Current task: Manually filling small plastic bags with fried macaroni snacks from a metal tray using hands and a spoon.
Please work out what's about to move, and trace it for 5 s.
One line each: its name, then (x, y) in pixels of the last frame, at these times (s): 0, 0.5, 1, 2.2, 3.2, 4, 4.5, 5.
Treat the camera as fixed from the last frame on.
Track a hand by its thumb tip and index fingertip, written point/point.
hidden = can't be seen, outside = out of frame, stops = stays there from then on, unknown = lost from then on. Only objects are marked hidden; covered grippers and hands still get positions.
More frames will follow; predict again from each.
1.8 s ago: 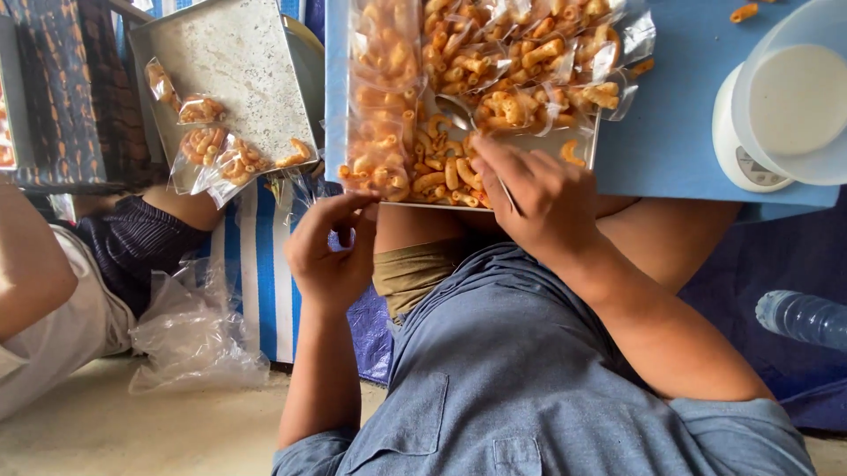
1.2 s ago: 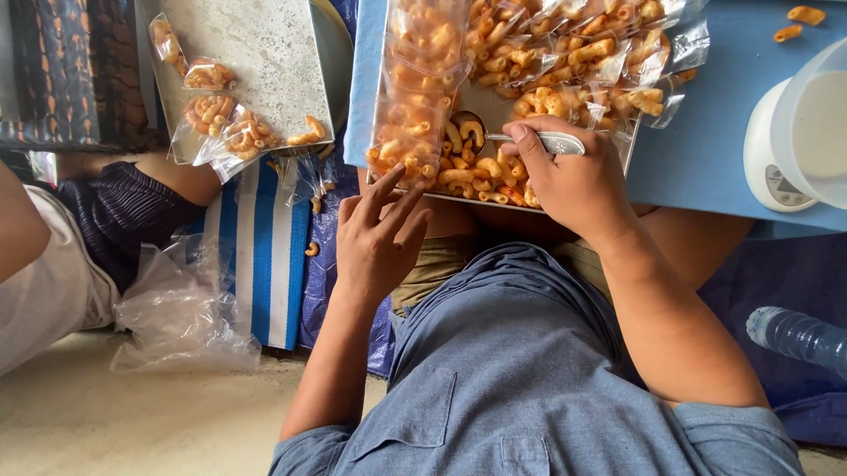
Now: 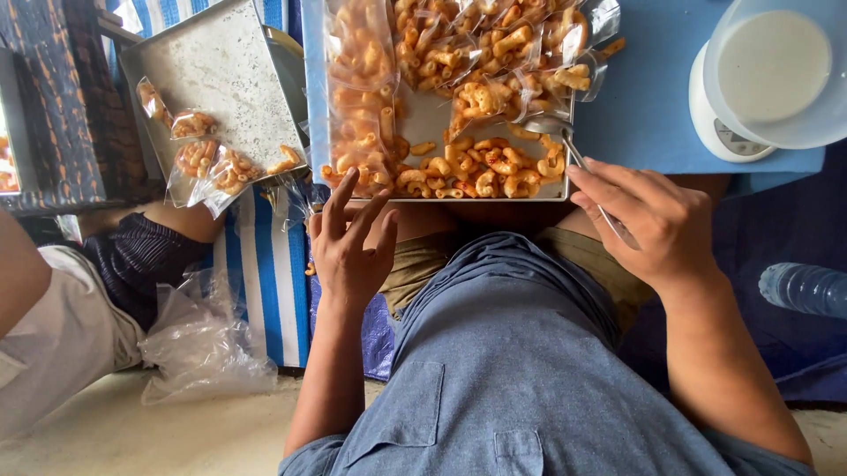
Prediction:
metal spoon: (582, 165) (570, 182) (476, 168) (656, 240) (651, 235) (646, 236) stops
small clear bag of macaroni: (192, 126) (192, 126) (192, 126) (192, 126) (192, 126) (192, 126) (199, 114) (183, 100)
left hand: (394, 210)/(387, 193) (392, 212)/(387, 196) (394, 218)/(394, 208) (253, 233)/(233, 229) (201, 203)/(208, 208) (210, 139)/(216, 130) (213, 139)/(214, 130) (187, 118)/(185, 115)
right hand: (580, 187)/(575, 171) (570, 207)/(566, 192) (483, 202)/(474, 184) (704, 200)/(664, 231) (696, 194)/(658, 226) (687, 197)/(652, 231) stops

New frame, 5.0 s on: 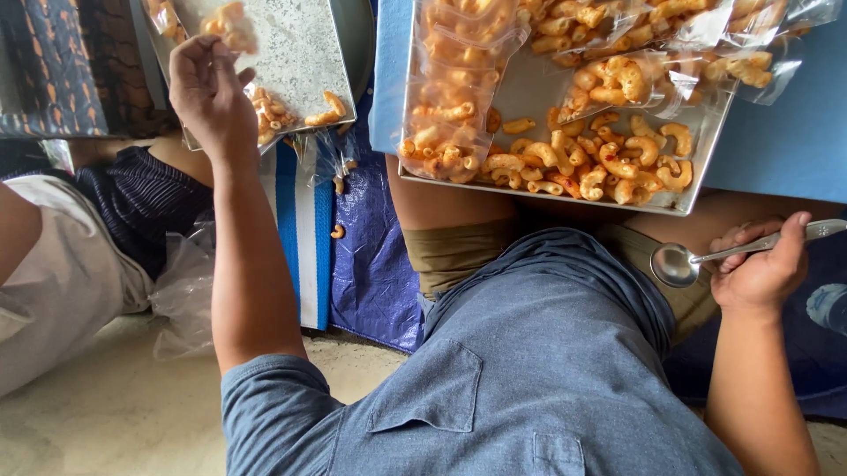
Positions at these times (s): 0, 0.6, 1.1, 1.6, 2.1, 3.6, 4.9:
metal spoon: (736, 250) (751, 258) (772, 265) (784, 263) (781, 266) (775, 268) outside
small clear bag of macaroni: (230, 29) outside outside outside outside outside (597, 192)
left hand: (220, 48)/(218, 43) (669, 105)/(681, 95) outside outside outside outside (614, 224)/(612, 186)
right hand: (807, 216)/(748, 246) (829, 225)/(760, 248) (844, 230)/(772, 256) outside/(774, 256) outside/(774, 260) outside/(776, 252) outside/(823, 252)

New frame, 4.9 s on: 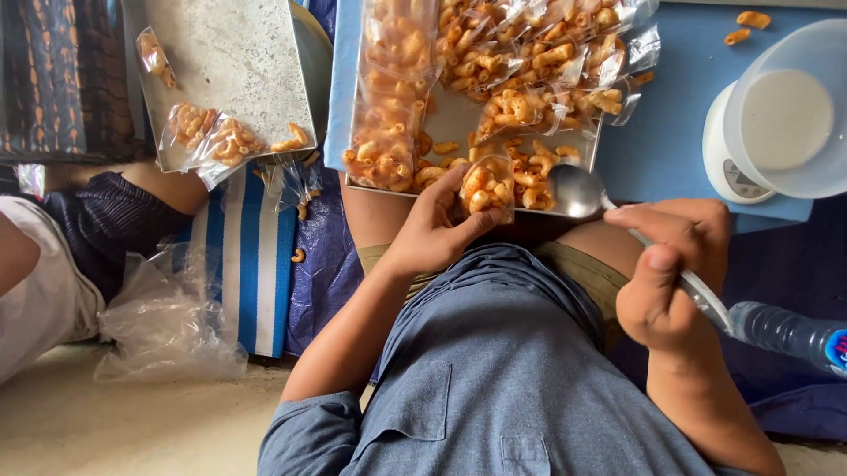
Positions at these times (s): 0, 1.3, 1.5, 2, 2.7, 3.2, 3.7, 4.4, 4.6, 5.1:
metal spoon: (638, 235) (586, 217) (586, 218) (590, 220) (600, 214) (606, 231) (549, 200) (628, 225) (642, 239) (641, 250)
small clear bag of macaroni: (487, 189) (533, 218) (532, 218) (534, 227) (533, 232) (524, 225) (482, 174) (470, 111) (478, 114) (468, 107)
left hand: (498, 212)/(498, 184) (548, 227)/(539, 215) (553, 230)/(544, 221) (556, 233)/(543, 231) (554, 240)/(541, 235) (540, 250)/(533, 215) (489, 191)/(487, 147) (471, 125)/(471, 94) (498, 148)/(474, 83) (480, 128)/(476, 95)
right hand: (662, 251)/(623, 214) (556, 208)/(569, 217) (557, 214)/(564, 215) (556, 217)/(562, 222) (570, 196)/(578, 223) (568, 212)/(567, 216) (506, 182)/(505, 182) (585, 203)/(581, 202) (604, 213)/(594, 213) (609, 222)/(601, 221)

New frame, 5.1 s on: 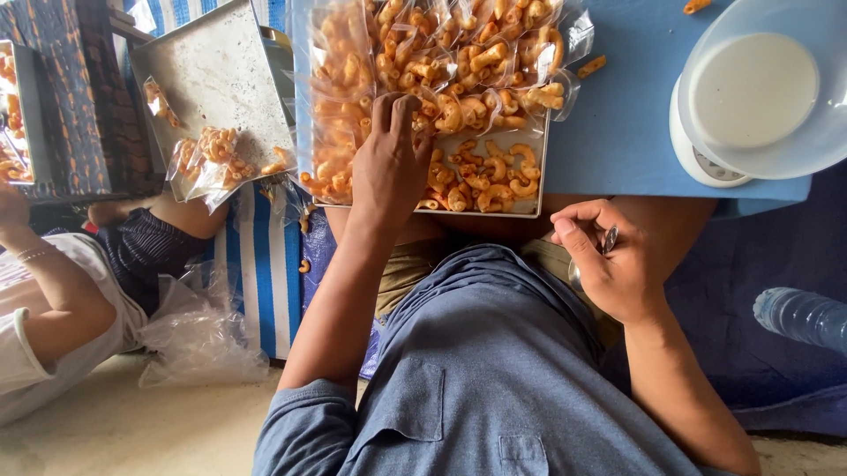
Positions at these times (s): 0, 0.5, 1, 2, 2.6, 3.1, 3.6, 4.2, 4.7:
metal spoon: (598, 249) (621, 245) (621, 252) (623, 255) (620, 257) (616, 258) (608, 255) (609, 256) (611, 262)
small clear bag of macaroni: (160, 102) (160, 102) (160, 102) (160, 102) (160, 102) (160, 102) (160, 102) (189, 90) hidden
left hand: (432, 138)/(420, 107) (205, 198)/(204, 167) (241, 212)/(224, 206) (230, 200)/(228, 192) (200, 200)/(212, 197) (202, 127)/(191, 121) (199, 106)/(192, 113) (165, 88)/(163, 70) (392, 3)/(422, 7)
right hand: (563, 222)/(557, 221) (666, 190)/(638, 206) (666, 200)/(654, 218) (660, 202)/(642, 221) (659, 200)/(642, 224) (652, 204)/(638, 228) (641, 202)/(632, 226) (641, 200)/(627, 228) (645, 211)/(628, 234)

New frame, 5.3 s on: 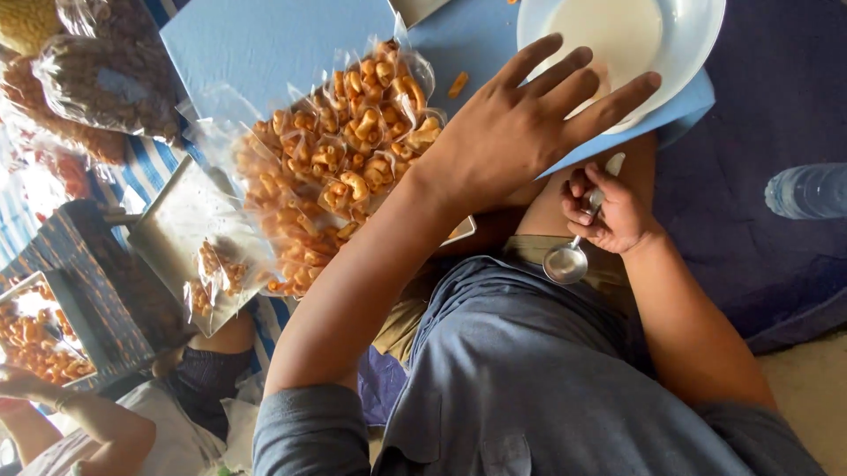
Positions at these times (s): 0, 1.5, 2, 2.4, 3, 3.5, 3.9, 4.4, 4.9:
metal spoon: (585, 222) (588, 209) (593, 207) (592, 206) (591, 206) (591, 205) (595, 245) (622, 189) (622, 132)
left hand: (587, 107)/(649, 82) (403, 335)/(413, 320) (396, 328)/(411, 319) (396, 328)/(411, 320) (395, 329)/(410, 320) (396, 329)/(411, 320) (397, 328)/(412, 320) (398, 329)/(415, 341) (398, 331)/(418, 329)
right hand: (588, 166)/(582, 193) (599, 150)/(580, 173) (602, 148)/(587, 170) (598, 149)/(587, 169) (599, 147)/(587, 169) (605, 139)/(585, 168) (588, 184)/(556, 227) (588, 158)/(585, 144) (594, 130)/(590, 99)

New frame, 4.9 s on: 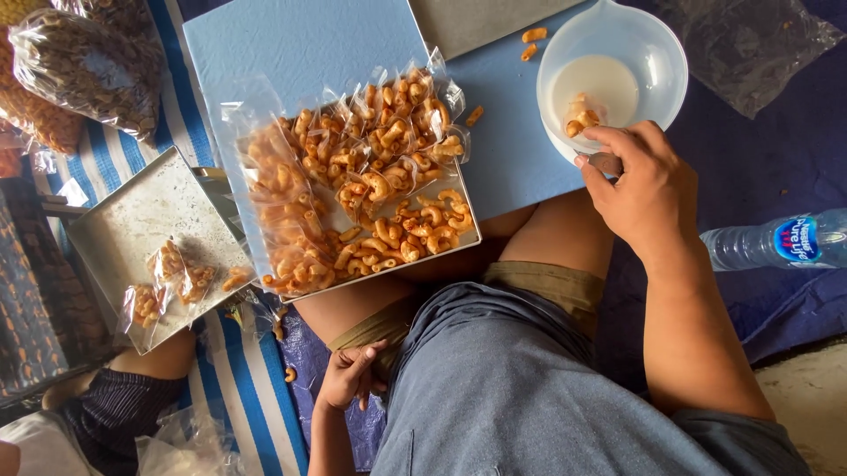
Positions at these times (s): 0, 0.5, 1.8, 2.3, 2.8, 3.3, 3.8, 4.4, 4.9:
metal spoon: (609, 164) (621, 164) (480, 246) (525, 231) (500, 247) (497, 227) (472, 222) (441, 226) (455, 216)
small clear bag of macaroni: (582, 116) (581, 116) (424, 253) (412, 241) (415, 258) (420, 254) (419, 252) (407, 241) (401, 228)
left hand: (373, 350)/(391, 351) (371, 350)/(390, 349) (450, 258)/(419, 219) (406, 262)/(404, 237) (418, 265)/(414, 247) (423, 264)/(425, 248) (419, 256)/(415, 241) (405, 249)/(401, 234) (393, 244)/(388, 229)
right hand: (586, 162)/(587, 135) (596, 159)/(598, 137) (433, 240)/(433, 235) (564, 226)/(501, 205) (571, 287)/(503, 240) (544, 219)/(499, 218) (510, 197)/(483, 223) (475, 255)/(461, 234) (498, 259)/(477, 224)

